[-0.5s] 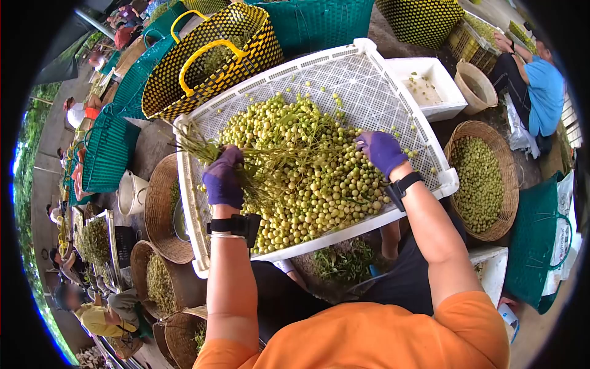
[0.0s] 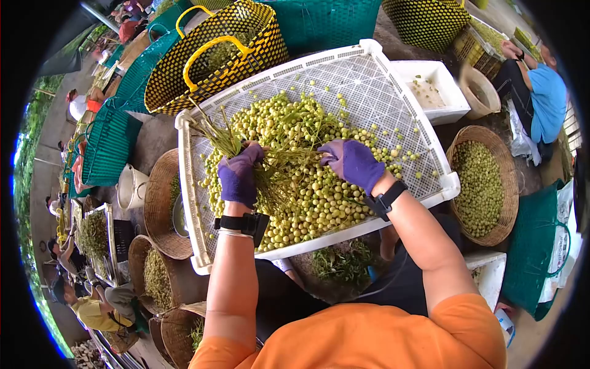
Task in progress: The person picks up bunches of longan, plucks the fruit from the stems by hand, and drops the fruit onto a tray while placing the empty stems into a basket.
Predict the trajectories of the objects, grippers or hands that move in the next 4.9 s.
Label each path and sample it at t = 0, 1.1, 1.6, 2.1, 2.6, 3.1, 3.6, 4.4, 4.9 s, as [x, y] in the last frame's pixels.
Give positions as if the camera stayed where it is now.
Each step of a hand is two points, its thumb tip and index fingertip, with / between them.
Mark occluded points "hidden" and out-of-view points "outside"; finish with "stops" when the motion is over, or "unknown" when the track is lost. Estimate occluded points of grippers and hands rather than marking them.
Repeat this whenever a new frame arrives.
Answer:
bunch of longan stems: [251, 161] [268, 157] [273, 159] [268, 154] [277, 155] [270, 155] [249, 157] [250, 172] [254, 170]
left hand: [256, 146]/[260, 154] [267, 146]/[271, 156] [280, 153]/[282, 153] [266, 147]/[269, 150] [279, 150]/[278, 143] [264, 145]/[272, 153] [223, 140]/[233, 139] [235, 156]/[251, 164] [263, 167]/[265, 165]
right hand: [330, 159]/[321, 151] [306, 178]/[294, 167] [315, 181]/[304, 169] [314, 166]/[312, 157] [318, 172]/[319, 165] [326, 161]/[321, 151] [318, 162]/[310, 127] [339, 177]/[336, 178] [318, 155]/[309, 148]

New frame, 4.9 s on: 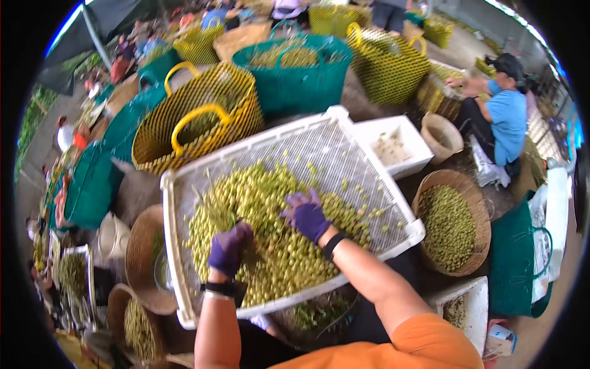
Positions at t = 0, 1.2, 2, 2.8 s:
bunch of longan stems: [238, 234] [273, 235] [263, 223] [264, 223]
left hand: [246, 232]/[247, 230] [278, 232]/[278, 238] [251, 220]/[270, 220] [274, 218]/[276, 226]
right hand: [292, 220]/[284, 214] [328, 175]/[322, 172] [286, 234]/[280, 219] [290, 228]/[286, 218]

